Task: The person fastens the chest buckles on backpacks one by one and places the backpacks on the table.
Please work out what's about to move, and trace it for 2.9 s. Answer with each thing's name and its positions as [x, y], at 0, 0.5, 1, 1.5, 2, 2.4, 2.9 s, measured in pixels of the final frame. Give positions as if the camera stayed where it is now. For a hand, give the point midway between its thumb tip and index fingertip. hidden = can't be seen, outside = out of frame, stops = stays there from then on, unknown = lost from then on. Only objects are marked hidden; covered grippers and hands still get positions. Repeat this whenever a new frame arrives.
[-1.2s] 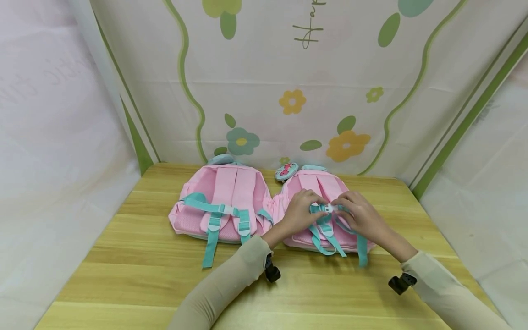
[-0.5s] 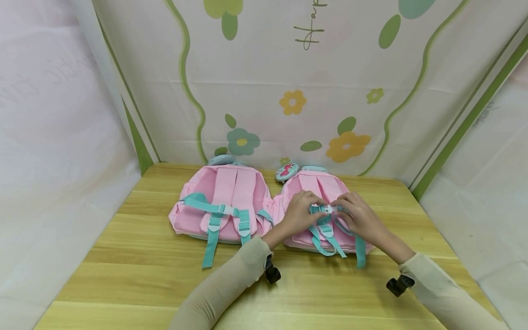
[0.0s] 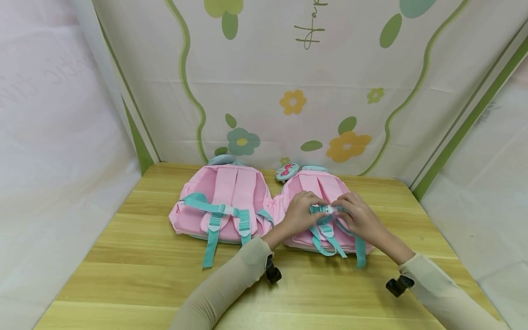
teal backpack chest strap with white buckle: [329, 210] [330, 210] [329, 210] [330, 211] [328, 214] [326, 218] [323, 221]
left hand: [330, 212] [330, 212] [330, 212] [330, 213] [329, 216] [326, 220] [323, 223]
right hand: [337, 212] [336, 212] [336, 211] [336, 212] [334, 216] [331, 220] [328, 223]

